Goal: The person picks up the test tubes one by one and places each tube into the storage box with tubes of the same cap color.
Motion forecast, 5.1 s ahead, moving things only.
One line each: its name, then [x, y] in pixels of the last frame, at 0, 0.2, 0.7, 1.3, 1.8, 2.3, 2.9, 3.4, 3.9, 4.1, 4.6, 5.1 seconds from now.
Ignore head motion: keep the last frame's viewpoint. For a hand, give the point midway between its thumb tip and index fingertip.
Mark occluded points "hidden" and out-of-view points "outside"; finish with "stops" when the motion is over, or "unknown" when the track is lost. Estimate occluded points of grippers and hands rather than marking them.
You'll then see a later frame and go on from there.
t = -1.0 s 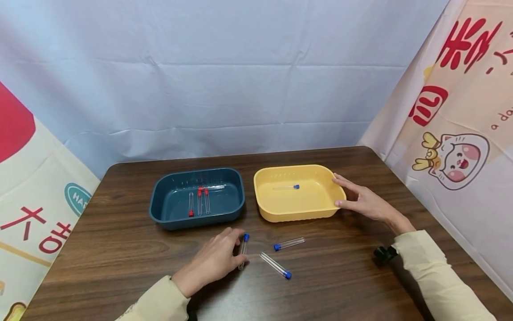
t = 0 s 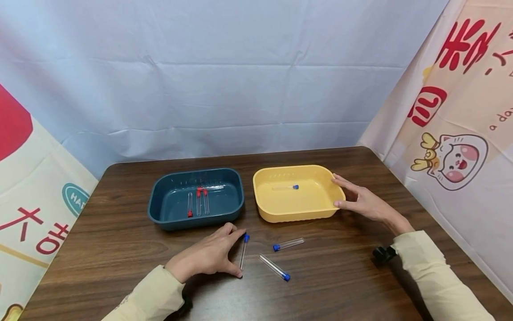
clear test tube with blue cap: [244, 251] [242, 251] [241, 250] [252, 243] [268, 216] [279, 194] [286, 190] [287, 191] [300, 190] [303, 190] [305, 191] [303, 198]
left hand: [251, 251] [251, 251] [251, 252] [261, 243] [278, 218] [288, 195] [294, 191] [296, 192] [308, 192] [312, 192] [314, 192] [309, 187]

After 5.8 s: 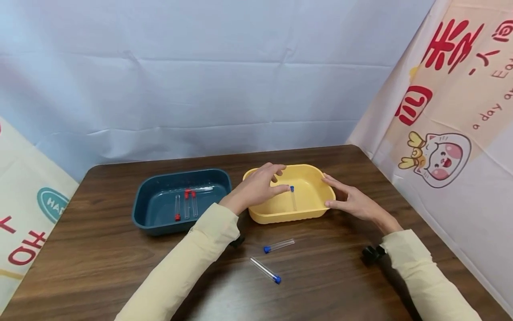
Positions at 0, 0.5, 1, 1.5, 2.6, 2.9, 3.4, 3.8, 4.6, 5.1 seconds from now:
clear test tube with blue cap: [266, 270] [266, 270] [266, 270] [266, 270] [266, 270] [266, 270] [266, 270] [264, 269] [259, 272] [250, 269]
left hand: [294, 178] [286, 197] [273, 224] [265, 241] [264, 259] [264, 260] [264, 264] [266, 268] [257, 271] [250, 271]

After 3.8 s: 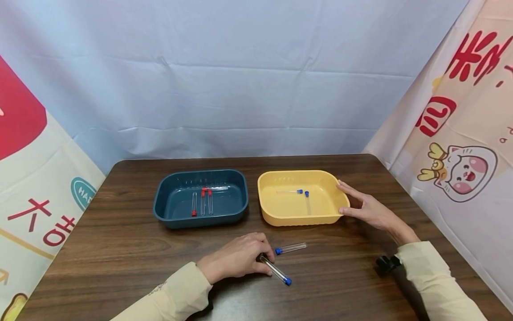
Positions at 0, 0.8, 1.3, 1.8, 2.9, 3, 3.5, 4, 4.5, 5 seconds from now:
clear test tube with blue cap: [276, 270] [271, 272] [262, 269] [255, 266] [248, 256] stops
left hand: [278, 268] [269, 271] [263, 270] [255, 271] [252, 268] [252, 267] [254, 264] [259, 253] [256, 256] [256, 259]

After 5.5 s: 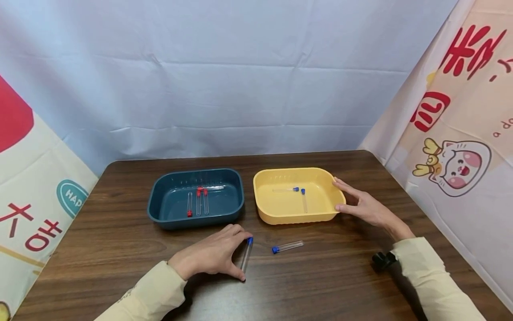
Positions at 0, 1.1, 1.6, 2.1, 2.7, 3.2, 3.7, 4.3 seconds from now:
clear test tube with blue cap: [247, 254] [278, 210] [286, 195] [287, 191] [291, 196] [286, 199] stops
left hand: [256, 256] [288, 211] [295, 196] [296, 192] [299, 197] [297, 195] [294, 189] [291, 188]

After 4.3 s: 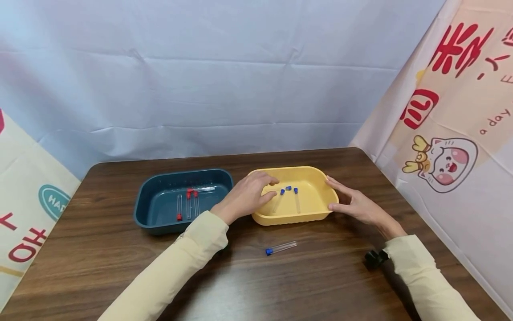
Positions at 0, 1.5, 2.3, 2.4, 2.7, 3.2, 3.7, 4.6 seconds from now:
left hand: [283, 188] [280, 218] [284, 238] [283, 240] [282, 244] [283, 246] [283, 248] [281, 253]

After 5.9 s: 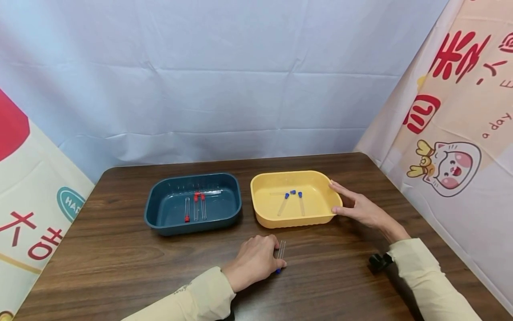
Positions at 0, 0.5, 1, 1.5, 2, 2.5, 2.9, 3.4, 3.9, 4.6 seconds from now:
clear test tube with blue cap: [281, 256] [282, 255] [282, 254] [283, 254] [281, 255] [291, 240] [286, 211] [276, 196] [275, 197] [274, 202]
left hand: [288, 258] [291, 251] [292, 256] [292, 257] [291, 260] [301, 243] [296, 214] [288, 197] stops

